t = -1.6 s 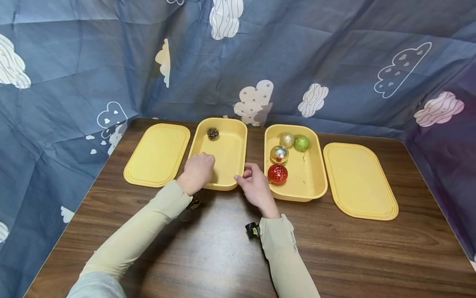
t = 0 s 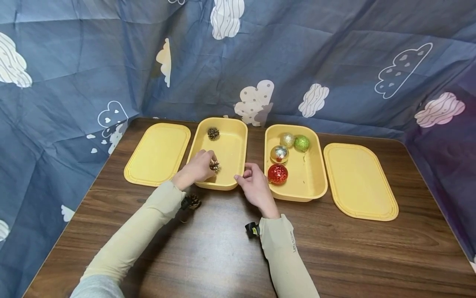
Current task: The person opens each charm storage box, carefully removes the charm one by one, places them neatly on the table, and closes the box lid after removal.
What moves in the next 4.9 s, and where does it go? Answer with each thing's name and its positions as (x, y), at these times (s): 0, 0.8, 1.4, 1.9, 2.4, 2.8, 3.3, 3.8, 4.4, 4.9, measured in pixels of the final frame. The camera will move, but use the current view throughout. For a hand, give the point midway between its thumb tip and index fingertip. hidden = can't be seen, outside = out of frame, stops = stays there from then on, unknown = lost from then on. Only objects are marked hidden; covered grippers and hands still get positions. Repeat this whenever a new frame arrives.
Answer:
white-tipped pine cone: (214, 166) (217, 162) (216, 162) (215, 167) (214, 177) (217, 187) (220, 200) (222, 207) stops
left hand: (221, 168) (226, 163) (224, 162) (222, 168) (220, 178) (223, 189) (226, 200) (229, 206) (228, 204) (228, 202)

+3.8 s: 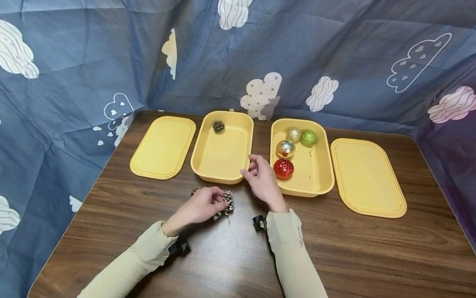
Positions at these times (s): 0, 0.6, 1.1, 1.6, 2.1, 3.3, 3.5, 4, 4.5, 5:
left hand: (234, 201) (234, 199) (233, 197) (233, 196) (231, 196) (203, 147) (207, 139) (219, 120) (227, 124) (230, 125)

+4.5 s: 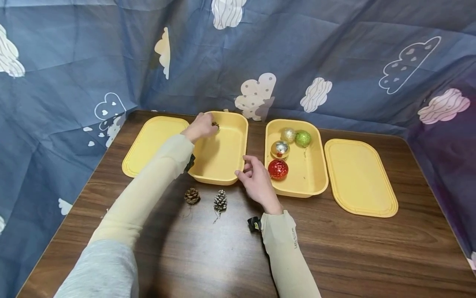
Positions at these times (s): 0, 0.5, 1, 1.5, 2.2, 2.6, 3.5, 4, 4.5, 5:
round dark pine cone: (215, 126) (218, 127) (219, 129) (220, 133) (221, 135) (222, 136) (225, 127) (225, 125) (222, 133) (224, 144)
left hand: (222, 124) (225, 126) (225, 131) (226, 134) (226, 136) (226, 139) (234, 129) (232, 124) (229, 131) (232, 143)

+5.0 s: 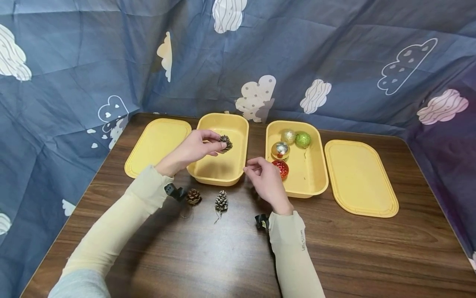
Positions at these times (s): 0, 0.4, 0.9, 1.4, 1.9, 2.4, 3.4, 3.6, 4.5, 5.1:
round dark pine cone: (225, 144) (228, 156) (235, 178) (246, 193) (249, 201) (252, 206) (249, 207) (249, 207) (242, 223) (242, 223)
left hand: (232, 143) (234, 154) (243, 177) (253, 191) (258, 198) (260, 203) (258, 201) (258, 201) (259, 209) (270, 185)
right hand: (254, 166) (268, 164) (330, 162) (342, 169) (339, 171) stops

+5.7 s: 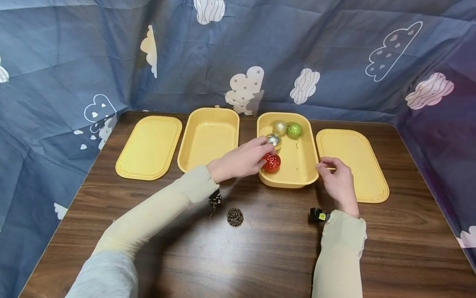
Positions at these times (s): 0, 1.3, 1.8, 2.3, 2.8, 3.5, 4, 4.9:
red ball ornament: (271, 162) (273, 166) (275, 165) (277, 161) (280, 150) (272, 157) (271, 193) (272, 222)
left hand: (276, 158) (281, 170) (281, 167) (285, 164) (290, 150) (280, 157) (280, 193) (281, 218)

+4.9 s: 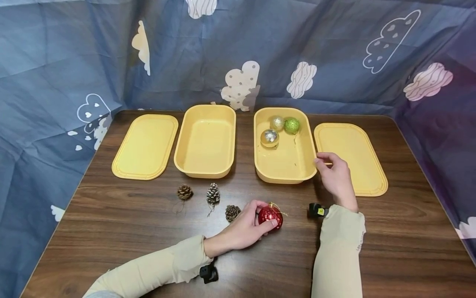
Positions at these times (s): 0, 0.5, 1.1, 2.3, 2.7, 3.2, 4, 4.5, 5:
red ball ornament: (271, 219) (269, 213) (271, 210) (270, 206) (270, 208) (272, 206) (274, 195) (271, 201) (270, 201)
left hand: (280, 215) (279, 209) (281, 204) (281, 205) (280, 206) (279, 205) (278, 198) stops

